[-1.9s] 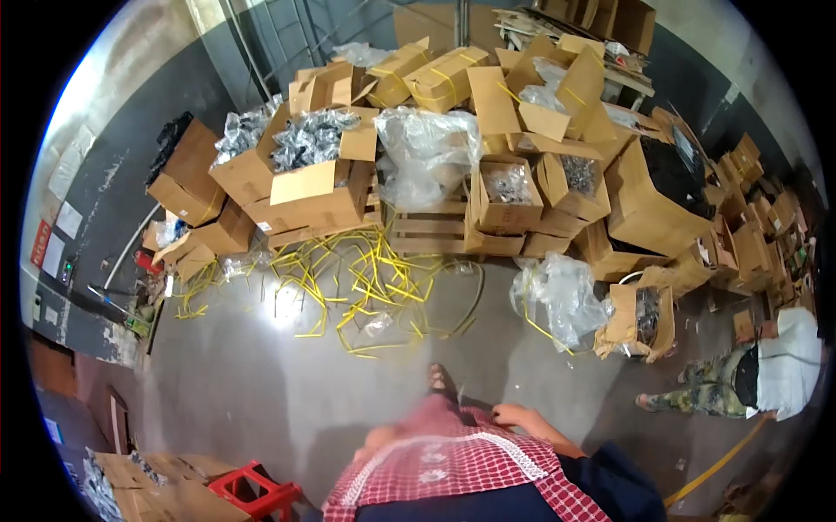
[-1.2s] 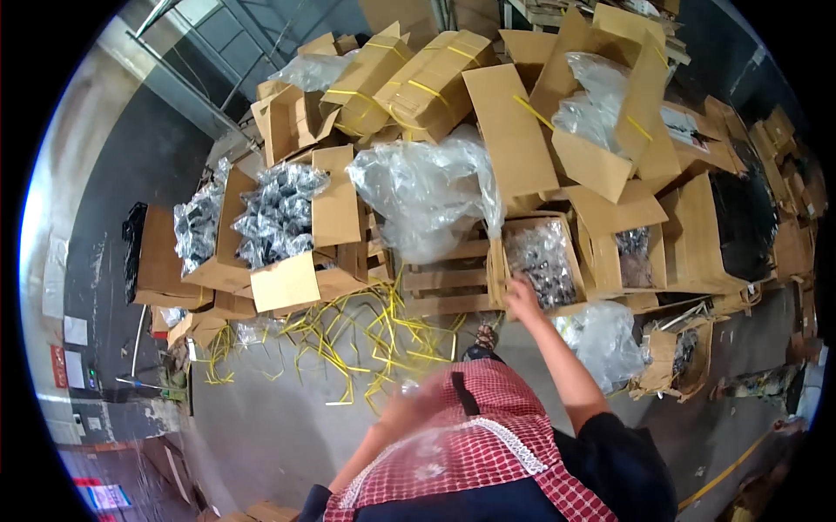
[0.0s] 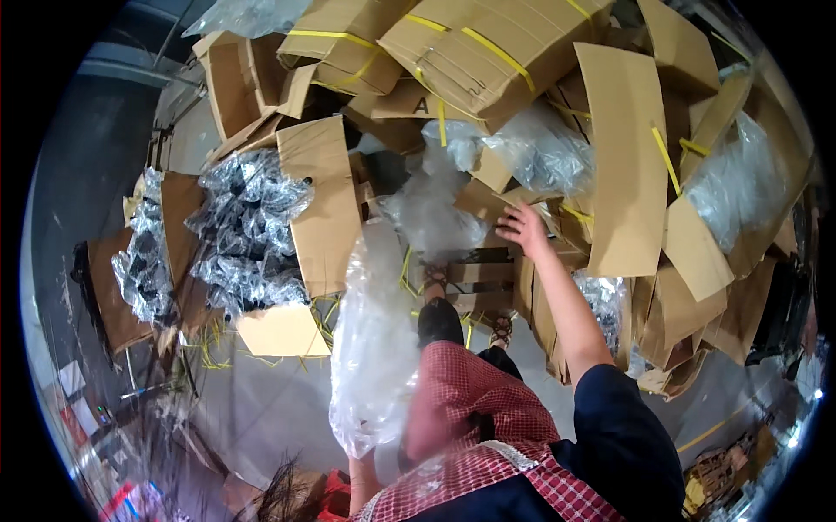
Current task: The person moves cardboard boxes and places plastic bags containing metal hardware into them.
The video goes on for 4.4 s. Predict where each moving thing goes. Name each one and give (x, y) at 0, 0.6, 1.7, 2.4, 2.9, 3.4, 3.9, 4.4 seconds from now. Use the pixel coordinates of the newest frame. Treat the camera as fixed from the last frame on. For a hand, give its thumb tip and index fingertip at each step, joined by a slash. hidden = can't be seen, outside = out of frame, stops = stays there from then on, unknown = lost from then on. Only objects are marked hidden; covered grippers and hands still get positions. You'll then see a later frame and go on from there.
large clear plastic bag: (372, 339) (391, 320) (426, 201) stops
closed cardboard box with yellow straps: (490, 50) (490, 50) (490, 50) (476, 5) hidden (181, 49) (220, 85) (220, 85)
left hand: (366, 414)/(357, 400) (357, 319)/(362, 312) (355, 107)/(324, 74) (360, 1)/outside unknown
right hand: (519, 202)/(512, 206) (581, 226)/(576, 231) (616, 237)/(659, 214) (627, 236)/(646, 241) (640, 242)/(649, 253) (639, 252)/(647, 260) (639, 255)/(650, 259) (637, 273)/(650, 273)

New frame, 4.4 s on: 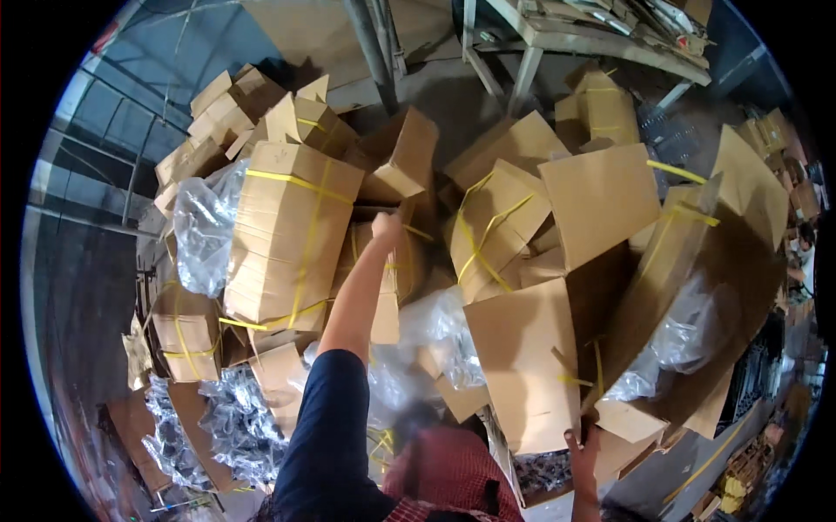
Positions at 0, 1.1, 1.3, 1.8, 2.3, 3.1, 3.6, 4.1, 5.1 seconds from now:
wide open-top cardboard box: (396, 157) (410, 212) (393, 313) (361, 450) outside outside outside (689, 503) (753, 410)
smaller open-top cardboard box: hidden hidden (408, 323) (380, 430) (459, 502) outside outside outside (761, 436)
left hand: (396, 216)/(392, 219) (385, 276)/(389, 273) (368, 370)/(373, 365) (336, 457)/(326, 444) (390, 509)/(385, 500) outside outside (656, 521)/(653, 520) (734, 431)/(731, 431)
right hand: (566, 435)/(586, 423) (562, 442)/(588, 427) (544, 456)/(569, 435) (451, 481)/(473, 455) outside/(525, 520) outside outside outside (748, 464)/(747, 461)

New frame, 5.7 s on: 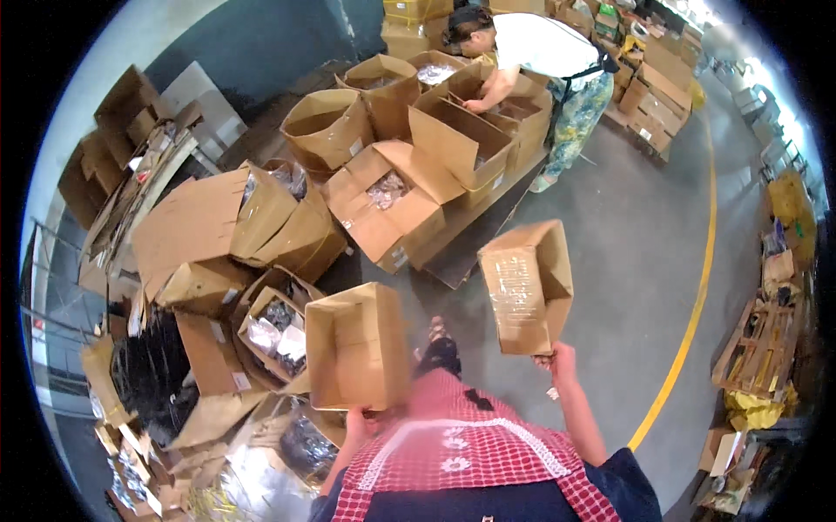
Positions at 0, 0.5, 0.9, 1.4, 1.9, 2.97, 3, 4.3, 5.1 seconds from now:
wide open-top cardboard box: (357, 347) (354, 260) (364, 272) (357, 261) (299, 188) (277, 193) (277, 189) (284, 141) (297, 157)
smaller open-top cardboard box: (526, 287) (472, 163) (476, 118) (448, 136) (463, 133) (381, 159) (385, 161) (391, 170) (407, 153)
left hand: (368, 405)/(379, 400) (358, 307)/(368, 308) (382, 306)/(388, 308) (397, 298)/(400, 298) (332, 222)/(335, 226) (293, 240)/(298, 238) (292, 238)/(294, 235) (279, 186)/(285, 186) (278, 185)/(279, 185)
right hand: (550, 346)/(538, 347) (527, 227)/(519, 232) (516, 164)/(512, 168) (493, 184)/(489, 190) (501, 180)/(493, 185) (440, 208)/(433, 215) (445, 212)/(437, 219) (423, 235)/(424, 239) (453, 211)/(455, 209)

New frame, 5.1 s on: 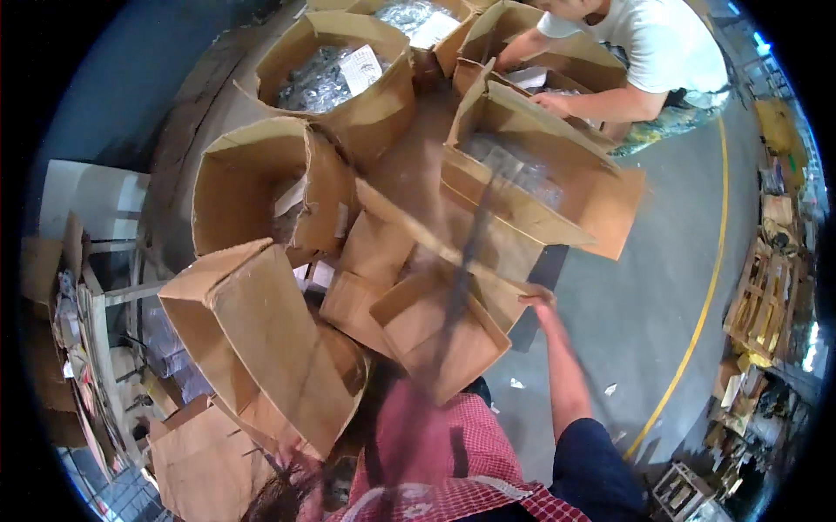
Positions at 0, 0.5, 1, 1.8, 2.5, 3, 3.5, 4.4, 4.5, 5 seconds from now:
wide open-top cardboard box: (259, 346) (287, 345) (313, 374) (309, 406) (364, 408) (419, 413) (499, 385) (314, 184) (286, 187) (271, 170)
smaller open-top cardboard box: (439, 330) (439, 330) (439, 330) (439, 330) (439, 330) (526, 316) (564, 371) (557, 282) (551, 260) (535, 238)
cardboard box with folded flaps: (411, 268) (432, 281) (451, 276) (454, 279) (433, 214) stops
left hand: (291, 440)/(292, 437) (316, 432)/(317, 423) (352, 453)/(353, 444) (357, 494)/(355, 472) (398, 489)/(394, 479) (422, 500)/(413, 489) (437, 467)/(413, 450) (263, 289)/(270, 288) (248, 275)/(264, 286) (221, 237)/(226, 244)
right hand: (524, 299)/(523, 291) (542, 295)/(544, 291) (561, 264)/(569, 257) (558, 263)/(556, 259) (585, 290)/(586, 289) (542, 335)/(540, 337) (570, 347)/(564, 356) (600, 377)/(599, 374) (593, 356)/(594, 351) (547, 326)/(539, 331)

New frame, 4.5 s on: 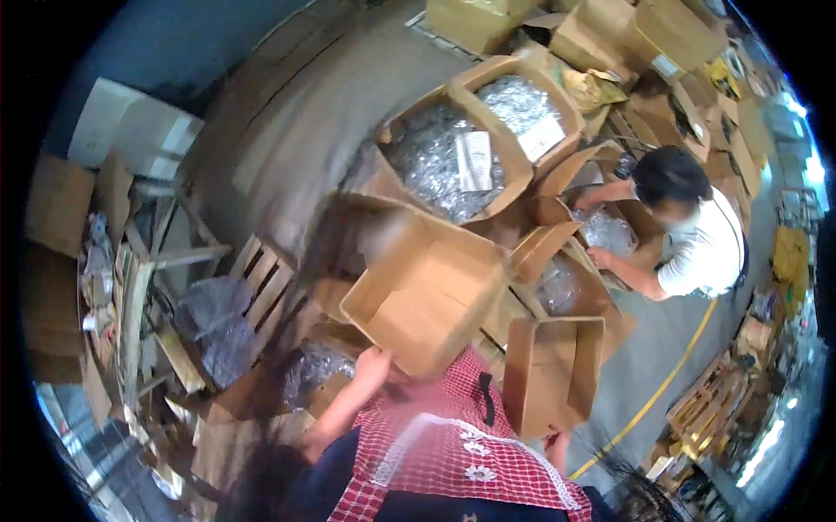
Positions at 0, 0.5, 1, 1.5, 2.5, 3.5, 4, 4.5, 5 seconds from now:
wide open-top cardboard box: (423, 290) (413, 269) (425, 263) (436, 226) (486, 234) (518, 241) (504, 220) (511, 237) (507, 236)
smaller open-top cardboard box: (555, 375) (564, 366) (555, 367) (571, 252) (531, 110) stops
handful of bagged metal hardware: hidden hidden hidden hidden hidden (411, 182) (408, 169) (519, 219) (519, 219)
handful of bagged metal hardware: hidden hidden hidden hidden hidden hidden hidden (431, 161) (423, 199)
left hand: (392, 351)/(391, 352) (367, 314)/(361, 311) (348, 306)/(348, 289) (368, 235)/(359, 228) (438, 163)/(431, 139) (431, 169)/(436, 153) (450, 151)/(434, 128) (447, 176)/(441, 149) (441, 208)/(434, 194)
right hand: (556, 425)/(557, 422) (539, 405)/(533, 406) (537, 404)/(533, 401) (564, 317)/(559, 318) (569, 224)/(567, 230) (563, 258)/(572, 253) (543, 251)/(545, 249) (555, 266)/(559, 259) (550, 271)/(555, 268)

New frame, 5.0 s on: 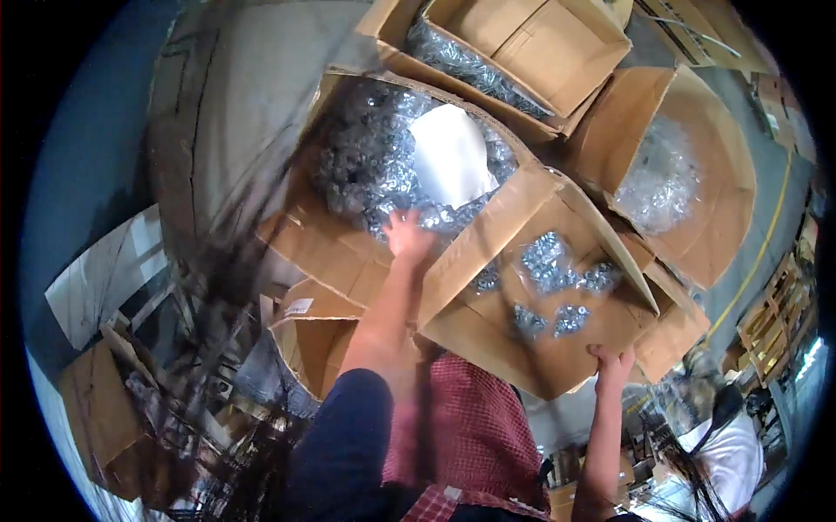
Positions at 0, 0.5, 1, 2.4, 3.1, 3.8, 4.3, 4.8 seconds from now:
wide open-top cardboard box: (538, 283) (554, 284) (541, 282) (542, 283) (523, 277) (522, 275) (520, 278) (534, 276)
handful of bagged metal hardware: (408, 219) (463, 324) (541, 276) hidden hidden hidden hidden hidden
handful of bagged metal hardware: hidden hidden hidden hidden hidden hidden (396, 197) (377, 245)
left hand: (434, 235)/(418, 213) (471, 416)/(486, 359) (393, 199)/(362, 170) (398, 190)/(385, 130) (400, 194)/(405, 179) (402, 171)/(384, 120) (411, 208)/(398, 182) (376, 307)/(346, 239)
right hand: (601, 348)/(609, 336) (599, 341)/(609, 321) (600, 343)/(611, 327) (603, 341)/(611, 326) (585, 362)/(583, 358) (583, 357)/(584, 353) (584, 364)/(582, 361) (584, 358)/(584, 354)

